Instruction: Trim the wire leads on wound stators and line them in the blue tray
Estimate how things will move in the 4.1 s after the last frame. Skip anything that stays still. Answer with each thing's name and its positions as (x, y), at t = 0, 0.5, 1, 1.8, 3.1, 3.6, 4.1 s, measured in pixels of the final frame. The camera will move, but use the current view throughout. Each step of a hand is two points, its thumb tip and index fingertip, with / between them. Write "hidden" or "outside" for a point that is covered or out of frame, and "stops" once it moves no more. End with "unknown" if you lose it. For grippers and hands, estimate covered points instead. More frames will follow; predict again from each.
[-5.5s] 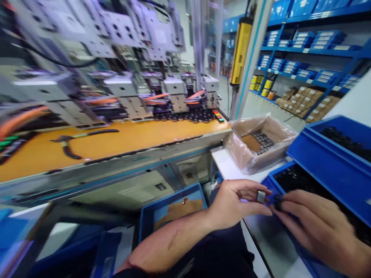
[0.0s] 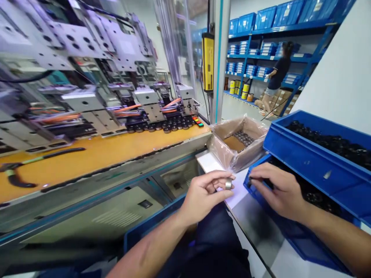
silver stator core: (228, 185) (232, 199) (236, 200) (234, 203) (222, 195) (216, 191) (132, 231)
black plastic end cap: (250, 181) (241, 201) (241, 202) (238, 204) (217, 196) (210, 192) (107, 249)
left hand: (235, 194)/(233, 177) (237, 214)/(235, 193) (243, 218)/(238, 192) (242, 220)/(237, 194) (235, 212)/(228, 187) (222, 204)/(221, 183) (135, 256)/(121, 226)
right hand: (255, 182)/(252, 179) (246, 201)/(240, 198) (246, 200)/(241, 197) (242, 208)/(237, 199) unknown

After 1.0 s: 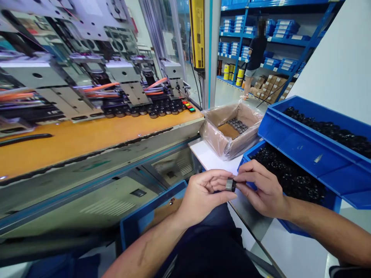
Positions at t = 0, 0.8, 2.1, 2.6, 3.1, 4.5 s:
silver stator core: (230, 185) (227, 187) (218, 180) (212, 175) (129, 211) hidden
black plastic end cap: (234, 185) (232, 188) (210, 181) (202, 178) (75, 245) hidden
left hand: (237, 200)/(232, 176) (235, 203)/(231, 178) (228, 196)/(221, 171) (215, 188)/(213, 168) (112, 249)/(90, 219) unknown
right hand: (240, 184)/(235, 181) (235, 192)/(231, 183) unknown

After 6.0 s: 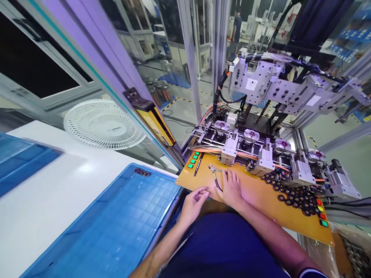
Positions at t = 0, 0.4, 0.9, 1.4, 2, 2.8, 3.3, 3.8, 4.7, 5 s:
black-handled cutting pliers: (217, 175) (219, 178) (247, 147) (235, 119) (237, 119) (235, 118) (266, 123) (269, 130) (310, 139) (311, 143)
left hand: (209, 192)/(209, 188) (215, 178)/(225, 173) (219, 182)/(221, 181) (204, 172)/(200, 169) (197, 167)/(193, 165) (206, 175)/(206, 173) (207, 176)/(207, 174) (209, 176)/(207, 174) stops
right hand: (215, 185)/(222, 171) (224, 185)/(220, 176) (247, 149)/(238, 150) (226, 116)/(227, 119) (223, 118)/(226, 119) (223, 118)/(225, 120) (253, 125)/(260, 124) (258, 130)/(263, 129) (296, 137)/(302, 144) (292, 141)/(304, 148)

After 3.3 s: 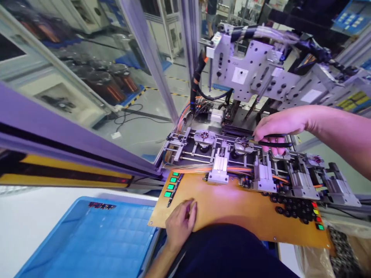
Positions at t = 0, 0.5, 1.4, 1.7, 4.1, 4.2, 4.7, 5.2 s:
black-handled cutting pliers: (270, 141) (275, 148) (326, 154) (327, 159) (251, 215) (242, 208) (244, 218) (244, 218)
left hand: (195, 206)/(193, 202) (196, 205)/(194, 202) (199, 205)/(194, 202) (199, 205)/(194, 201) (239, 226)/(238, 218) (243, 225)/(241, 219) (202, 150)/(201, 141) (205, 141)/(206, 136)
right hand: (252, 146)/(261, 143) (258, 149)/(265, 148) (304, 152)/(310, 160) (298, 157)/(311, 163) (255, 213)/(244, 220) (247, 207)/(240, 215) (262, 170)/(255, 159) (242, 151)/(242, 146)

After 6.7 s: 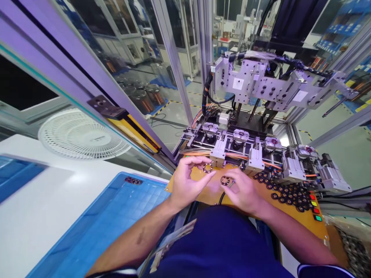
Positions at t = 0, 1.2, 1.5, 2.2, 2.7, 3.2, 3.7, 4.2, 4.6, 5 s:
silver stator core: (275, 196) (275, 196) (275, 196) (275, 196) (275, 196) (274, 196) (256, 194) (219, 193) (212, 195) (208, 198)
copper-wound stator: (208, 168) (204, 176) stops
copper-wound stator: (225, 181) (217, 179) stops
copper-wound stator: (274, 143) (273, 143) (281, 140) (224, 176) (199, 186) (200, 182) stops
copper-wound stator: (308, 151) (305, 152) (314, 147) (242, 185) (214, 189) (213, 184) stops
left hand: (212, 173)/(201, 164) (272, 149)/(273, 146) (281, 145)/(280, 146) (223, 184)/(218, 177) (201, 187)/(196, 182) (204, 189)/(197, 176) (231, 196)/(234, 186) (221, 204)/(222, 185) (211, 200)/(212, 189) (207, 203)/(211, 190)
right hand: (225, 184)/(225, 178) (302, 156)/(302, 153) (311, 148)/(310, 151) (242, 191)/(245, 183) (209, 192)/(210, 189) (276, 198)/(275, 196) (258, 199)/(256, 196) (224, 198)/(220, 191) (217, 198)/(207, 191) (211, 202)/(207, 203)

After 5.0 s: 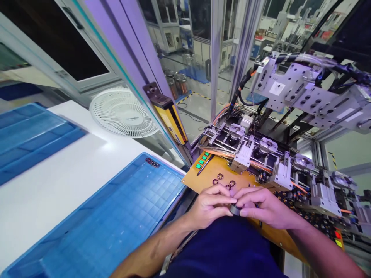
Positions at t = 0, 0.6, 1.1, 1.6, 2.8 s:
silver stator core: (235, 210) (238, 124) (238, 127) (237, 128) (236, 130)
left hand: (232, 216)/(237, 201) (220, 185)/(215, 169) stops
right hand: (239, 217)/(234, 216) (238, 127)/(236, 129) (238, 129)/(236, 131) (244, 134)/(236, 133) (300, 233)/(296, 227)

